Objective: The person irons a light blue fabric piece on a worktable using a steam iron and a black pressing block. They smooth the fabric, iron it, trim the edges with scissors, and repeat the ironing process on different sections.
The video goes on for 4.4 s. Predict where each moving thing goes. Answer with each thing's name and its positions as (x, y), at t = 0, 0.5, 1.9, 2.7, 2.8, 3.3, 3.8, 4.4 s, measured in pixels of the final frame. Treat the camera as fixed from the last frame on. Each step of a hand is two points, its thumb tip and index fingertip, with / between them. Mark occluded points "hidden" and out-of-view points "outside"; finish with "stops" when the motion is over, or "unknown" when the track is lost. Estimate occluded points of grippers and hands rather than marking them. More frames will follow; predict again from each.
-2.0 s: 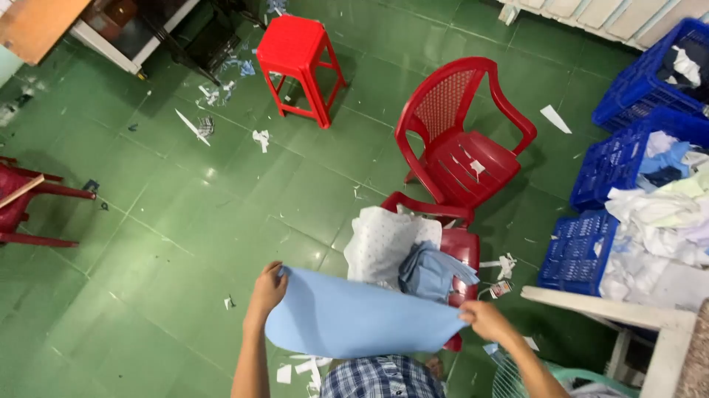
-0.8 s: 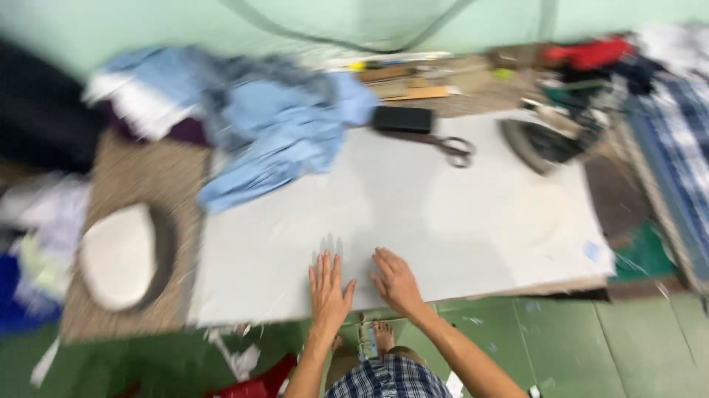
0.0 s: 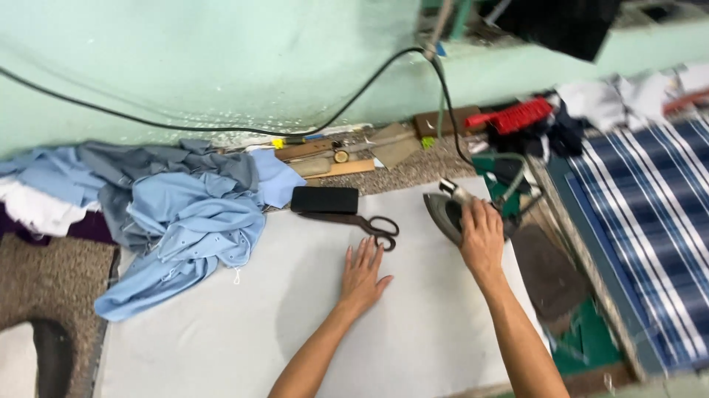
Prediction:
light blue fabric panel with pink marking: (150, 279) (150, 279) (150, 279) (301, 336) (339, 346) (356, 324) (327, 271) (341, 354)
steam iron: (463, 216) (462, 209) (467, 198) stops
crumpled light blue cloth: (199, 216) (199, 216) (238, 157) (209, 166) stops
left hand: (393, 276)/(382, 247) (377, 220)/(354, 199) (229, 378)/(212, 366) (319, 367)/(322, 366) (321, 383)/(327, 366) (204, 275)/(216, 271) (176, 364)/(175, 345) outside
right hand: (463, 219)/(465, 206) (449, 187)/(466, 181) (188, 249)/(184, 227) (372, 372)/(370, 367) outside/(402, 391) (471, 299)/(475, 301) (454, 321)/(436, 293) outside/(485, 373)

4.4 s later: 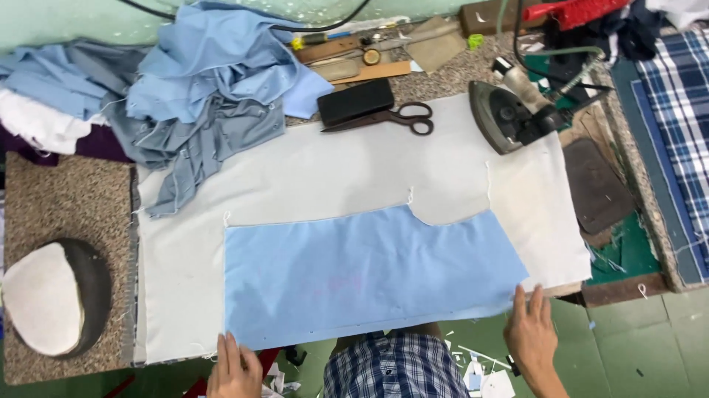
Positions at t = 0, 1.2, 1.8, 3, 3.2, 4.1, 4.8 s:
steam iron: (513, 111) (532, 161) (534, 165) (245, 254) (243, 248) (234, 247) (217, 233)
black pressing block: (356, 102) (357, 98) (419, 264) (234, 316) (229, 304) stops
left hand: (241, 348)/(232, 337) (360, 117)/(363, 80) (427, 276)/(430, 248) (245, 327)/(251, 303) (245, 310)/(249, 292) (264, 311)/(250, 288) (259, 312)/(249, 290)
right hand: (519, 311)/(521, 286) (556, 153)/(568, 127) (535, 151)/(537, 149) (192, 285)/(194, 254) (191, 276)/(197, 247) (184, 274)/(193, 253) (158, 260)/(174, 239)

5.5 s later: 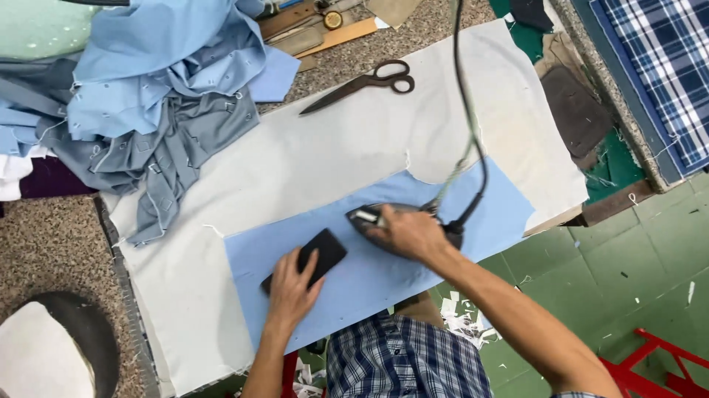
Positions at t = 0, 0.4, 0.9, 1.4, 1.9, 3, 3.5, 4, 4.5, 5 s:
steam iron: (401, 229) (453, 193) (453, 193) (420, 218) (406, 226) (424, 227) (413, 225) (459, 202) (487, 177) (490, 160)
black pressing block: (305, 264) (365, 235) (310, 248) (268, 279) (270, 280) (295, 287) (295, 287) (336, 257) (419, 219) (419, 215)
left hand: (324, 279)/(314, 251) (381, 249)/(379, 222) (325, 247)/(308, 232) (286, 272)/(264, 261) (290, 269)/(259, 261) (310, 277)/(278, 276) (312, 274)/(281, 273) (350, 266)/(338, 241) (427, 239)/(437, 213) (429, 238)/(440, 211)
right hand: (369, 232)/(386, 216) (423, 196)/(434, 182) (479, 210)/(457, 188) (405, 238)/(402, 215) (384, 244)/(394, 223) (409, 246)/(421, 227) (393, 244)/(401, 224) (424, 217)/(442, 203) (458, 172)/(475, 166) (463, 159)/(479, 154)

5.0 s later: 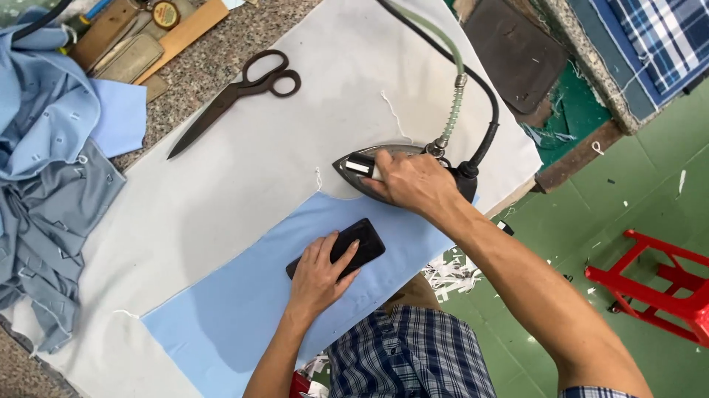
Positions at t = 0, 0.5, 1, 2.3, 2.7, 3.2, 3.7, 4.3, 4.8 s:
steam iron: (401, 175) (407, 160) (450, 112) (343, 246) (319, 226) (325, 226) (332, 229) (253, 248) (287, 209)
black pressing block: (337, 252) (337, 253) (384, 190) (244, 292) (241, 295) (259, 301) (376, 272) stops
left hand: (358, 269)/(360, 242) (358, 268)/(360, 243) (416, 200)/(405, 173) (259, 293)/(227, 287) (251, 293)/(216, 290) (275, 306)/(242, 301) (353, 293)/(319, 281) (202, 317)/(168, 310) (203, 319)/(168, 312)
right hand: (368, 183)/(388, 169) (374, 163)/(395, 147) (421, 105)/(438, 75) (318, 259)/(313, 227) (296, 239)/(309, 212) (292, 240)/(310, 215) (306, 255)/(310, 221) (243, 274)/(242, 241) (264, 227)/(273, 193)

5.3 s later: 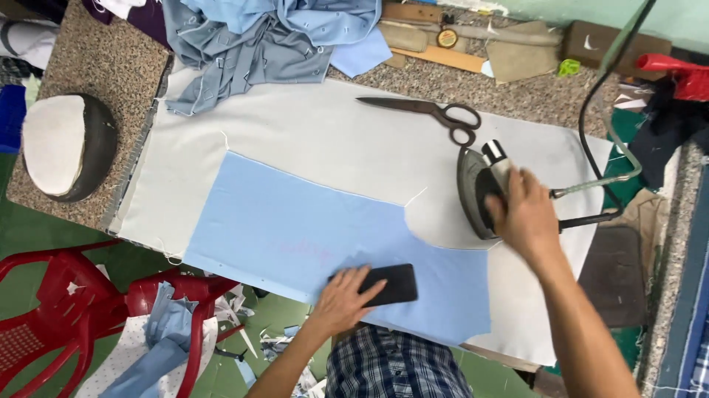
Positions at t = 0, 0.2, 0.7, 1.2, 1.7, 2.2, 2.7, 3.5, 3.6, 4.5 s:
steam iron: (493, 193) (500, 195) (492, 199) (230, 205) (203, 184) (196, 161) (195, 167) (195, 156) (193, 152) (236, 177)
black pressing block: (374, 286) (325, 238) (353, 235) (196, 270) (234, 246) (230, 218) (221, 218) (228, 220) (226, 219) (201, 217)
left hand: (377, 308)/(385, 279) (336, 258)/(325, 233) (360, 256)/(360, 229) (202, 284)/(177, 266) (227, 264)/(223, 237) (231, 228)/(218, 200) (235, 176)/(218, 187) (229, 231)/(212, 200) (229, 231)/(211, 199) (204, 228)/(191, 200)
right hand: (491, 199)/(513, 167) (518, 212)/(513, 193) (475, 178)/(492, 171) (204, 207)/(222, 191) (176, 191)/(194, 170) (174, 172)/(187, 153) (163, 176)/(179, 156) (167, 166)/(187, 152) (164, 162)/(186, 148) (208, 175)/(234, 165)

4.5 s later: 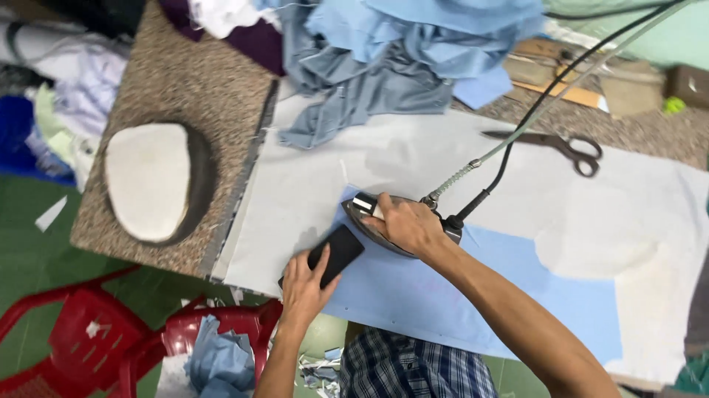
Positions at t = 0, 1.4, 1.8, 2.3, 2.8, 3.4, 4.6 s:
steam iron: (399, 224) (569, 263) (648, 249) (642, 229) (638, 243) (548, 302) (623, 312)
black pressing block: (323, 260) (457, 235) (525, 250) (545, 252) (431, 249) (414, 266) (498, 282)
left hand: (338, 274)/(328, 246) (456, 257)/(477, 220) (527, 272)/(542, 232) (548, 274)/(562, 234) (441, 267)/(438, 228) (421, 287)/(425, 244) (498, 304)/(516, 281)
right hand: (369, 223)/(389, 210) (540, 250)/(554, 247) (622, 235)/(629, 229) (645, 262)/(655, 221) (615, 238)/(613, 209) (520, 306)/(533, 295) (595, 293)/(605, 293)

